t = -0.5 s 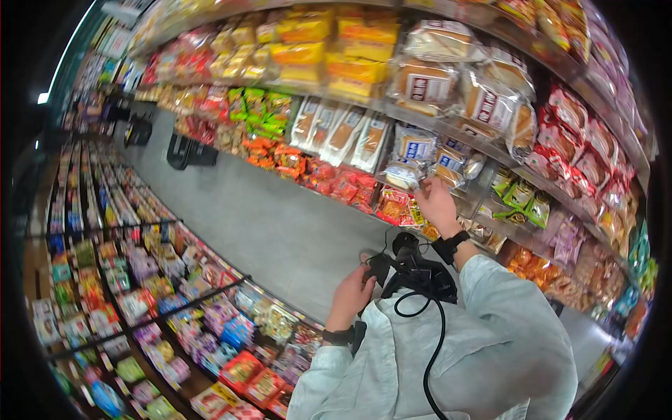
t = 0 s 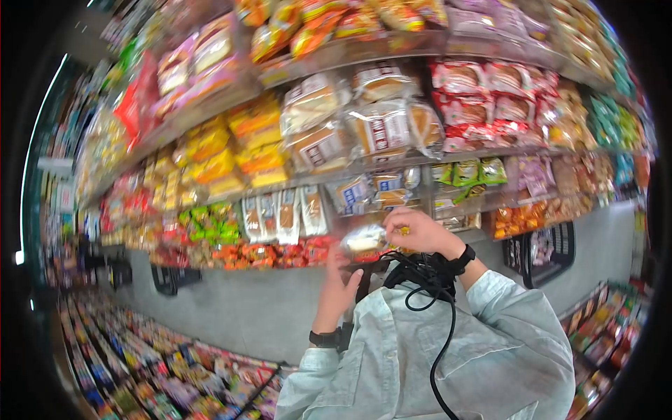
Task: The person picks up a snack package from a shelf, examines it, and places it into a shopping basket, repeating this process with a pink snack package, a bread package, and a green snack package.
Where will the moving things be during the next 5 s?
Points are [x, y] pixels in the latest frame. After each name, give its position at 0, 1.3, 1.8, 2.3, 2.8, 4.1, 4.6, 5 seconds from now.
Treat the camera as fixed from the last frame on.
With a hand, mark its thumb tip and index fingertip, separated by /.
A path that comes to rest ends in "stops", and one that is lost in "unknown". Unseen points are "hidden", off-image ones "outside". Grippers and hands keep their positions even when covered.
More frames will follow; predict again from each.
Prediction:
clear bread package with blue label: [365, 239] [448, 377] [506, 388] [567, 347] [605, 289] hidden hidden hidden
left hand: [357, 270]/[331, 246] [440, 366]/[432, 355] [503, 386]/[500, 374] [566, 335]/[559, 332] [598, 300]/[597, 292] [501, 340]/[500, 334] [454, 341]/[455, 336] [452, 304]/[450, 299]
right hand: [391, 237]/[392, 234] [459, 388]/[464, 381] [507, 393]/[508, 390] [561, 363]/[565, 355] [598, 320]/[600, 310] [546, 330]/[545, 323] [508, 304]/[504, 298] [491, 212]/[486, 202]

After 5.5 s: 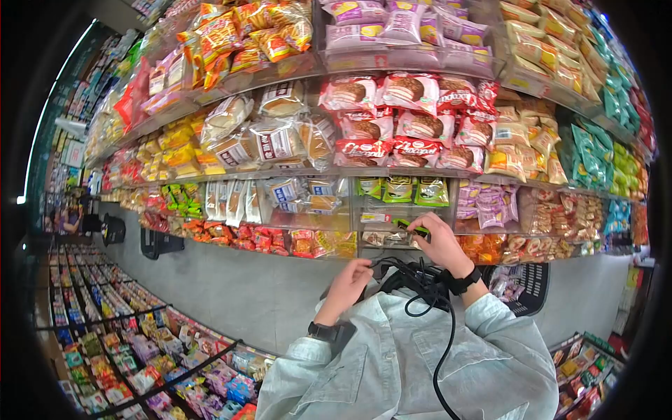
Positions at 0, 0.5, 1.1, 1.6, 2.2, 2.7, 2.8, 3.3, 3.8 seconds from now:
green and brown snack package: [413, 228] [390, 292] [401, 366] [428, 405] [452, 404] [496, 387] [504, 376] [543, 301] [543, 301]
left hand: [371, 275]/[368, 262] [366, 306]/[371, 289] [378, 383]/[388, 377] outside outside [509, 400]/[511, 395] [519, 394]/[520, 387] [538, 377]/[538, 369] [516, 393]/[515, 390]
right hand: [418, 237]/[414, 228] [387, 320]/[411, 287] [386, 392]/[392, 388] outside outside [511, 405]/[515, 400] [524, 398]/[526, 394] [553, 377]/[552, 374] [538, 382]/[537, 384]

